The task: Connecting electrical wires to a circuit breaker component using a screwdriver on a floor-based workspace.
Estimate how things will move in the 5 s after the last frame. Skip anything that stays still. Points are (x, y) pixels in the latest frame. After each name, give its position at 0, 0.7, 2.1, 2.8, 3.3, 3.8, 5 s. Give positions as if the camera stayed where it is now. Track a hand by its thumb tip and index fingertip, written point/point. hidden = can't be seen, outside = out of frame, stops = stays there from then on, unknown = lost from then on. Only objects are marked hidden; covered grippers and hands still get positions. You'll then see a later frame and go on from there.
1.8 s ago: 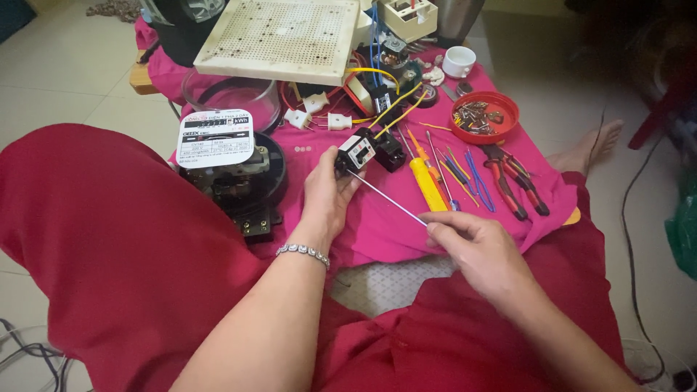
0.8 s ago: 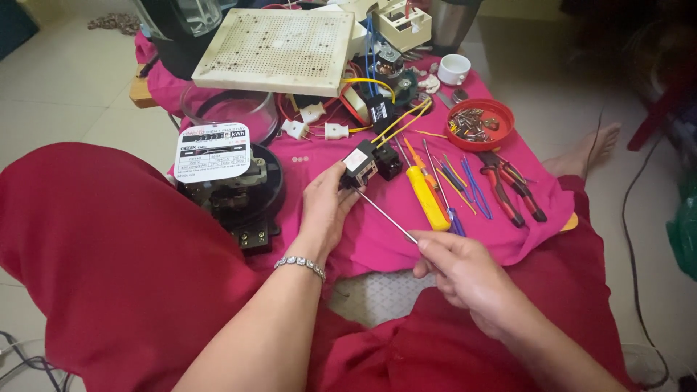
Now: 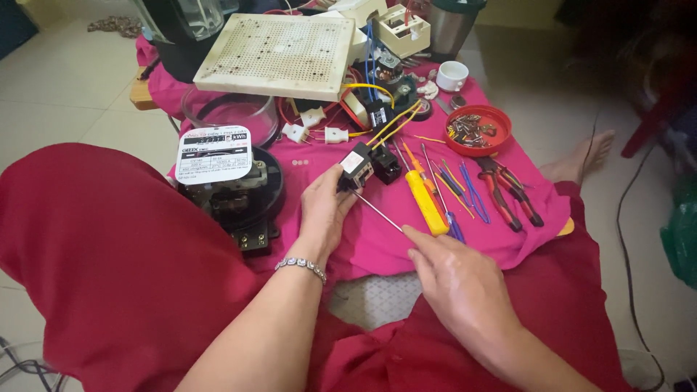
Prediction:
black circuit breaker with yellow leads: (355, 168) (360, 168) (354, 165) (354, 165) (354, 165) (354, 165) (338, 170)
red-handled screwdriver: (392, 223) (398, 239) (411, 233) (414, 227) (405, 226) (405, 226) (448, 185)
left hand: (337, 168)/(349, 166) (342, 167)/(353, 162) (337, 162)/(340, 162) (335, 161)/(342, 165) (336, 160)/(342, 163) (336, 160)/(342, 164) (317, 172)/(326, 166)
right hand: (417, 257)/(409, 231) (406, 258)/(394, 233) (420, 258)/(418, 231) (424, 259)/(417, 228) (430, 238)/(416, 236) (428, 243)/(415, 236) (453, 207)/(459, 195)

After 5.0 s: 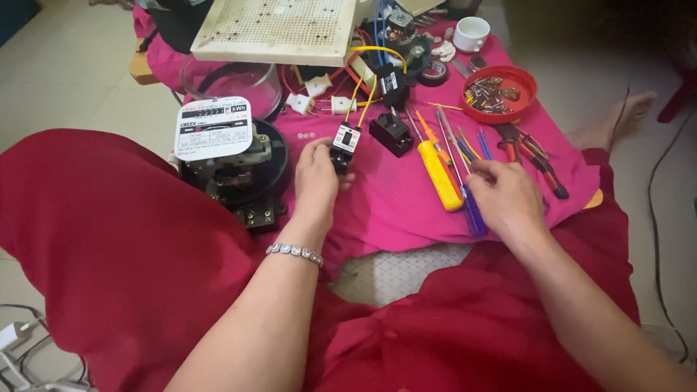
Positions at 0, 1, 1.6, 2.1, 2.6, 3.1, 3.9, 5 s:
black circuit breaker with yellow leads: (344, 146) (369, 163) stops
red-handled screwdriver: (463, 159) (470, 183) stops
short blue wire: (485, 147) (477, 160) (485, 151) (487, 150) (478, 155) (483, 156) (477, 156) (477, 156)
short dark wire: (466, 150) (466, 150) (466, 150) (466, 150) (466, 150) (466, 150) (466, 150) (499, 189)
left hand: (322, 148)/(332, 142) (349, 164)/(349, 155) (349, 165)/(351, 159) (349, 166)/(352, 160) (349, 166)/(352, 160) (349, 167)/(352, 162) (351, 167)/(353, 160) (345, 165)/(348, 154)
right hand: (468, 182)/(475, 170) (502, 174)/(511, 174) (508, 169)/(513, 168) (505, 165)/(516, 167) (484, 172)/(500, 173) (499, 171)/(508, 171) (491, 178)/(502, 181) (517, 191)/(524, 195)

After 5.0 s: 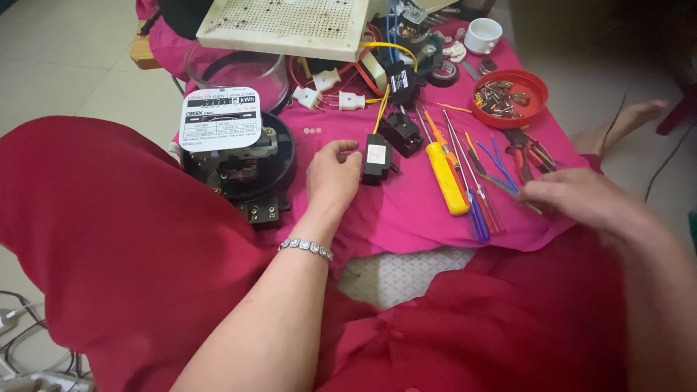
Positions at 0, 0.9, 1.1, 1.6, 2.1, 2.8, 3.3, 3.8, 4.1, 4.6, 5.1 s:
black circuit breaker with yellow leads: (377, 159) (377, 159) (377, 159) (377, 159) (377, 159) (377, 159) (377, 159) (379, 160) (372, 156) (362, 151) (360, 156)
short yellow wires: (455, 108) (455, 108) (455, 108) (449, 110) (446, 107) (503, 160) (501, 178) (502, 142) (489, 153) (486, 150) (496, 144)
left hand: (353, 158)/(356, 148) (337, 149)/(340, 136) (340, 145)/(343, 128) (336, 137)/(338, 122) (333, 137)/(337, 122) (339, 148)/(343, 136) (343, 159)/(346, 147) (368, 153)/(356, 146) (377, 169)/(352, 145) (346, 152)/(347, 154) (352, 158)/(346, 155)
right hand: (525, 193)/(531, 197) (493, 146)/(497, 142) (470, 123)/(467, 113) (463, 115)/(470, 115) (457, 115)/(462, 114) (498, 147)/(500, 149) (499, 168)/(506, 165) (509, 158)/(515, 161) (495, 168)/(499, 163) (493, 166)/(501, 168) (507, 160)/(506, 163)

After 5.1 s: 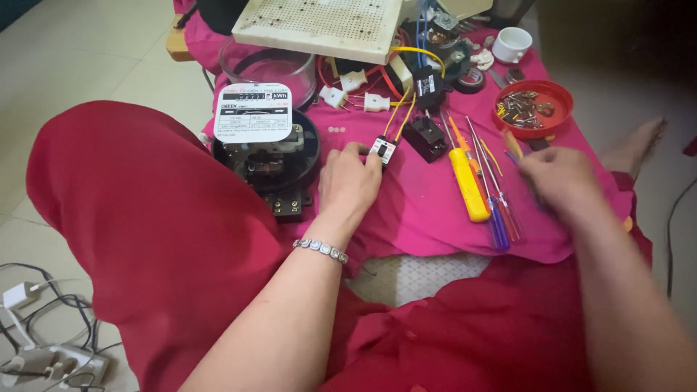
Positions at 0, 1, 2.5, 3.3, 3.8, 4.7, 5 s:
black circuit breaker with yellow leads: (380, 154) (381, 144) (396, 152) (468, 146) (461, 147) (455, 146) (455, 144)
short yellow wires: (516, 150) (422, 171) (372, 143) (389, 162) (397, 175) (420, 147) (417, 149)
left hand: (373, 155)/(365, 152) (416, 149)/(416, 148) (403, 162)/(388, 148) (385, 169)/(392, 168) (389, 183)/(397, 175) (414, 157)/(425, 144) (409, 158)/(418, 147)
right hand: (526, 167)/(525, 170) (422, 169)/(421, 166) (398, 144)/(413, 144) (490, 132)/(481, 141) (471, 139)/(470, 142) (488, 132)/(467, 147) (488, 133)/(467, 146)

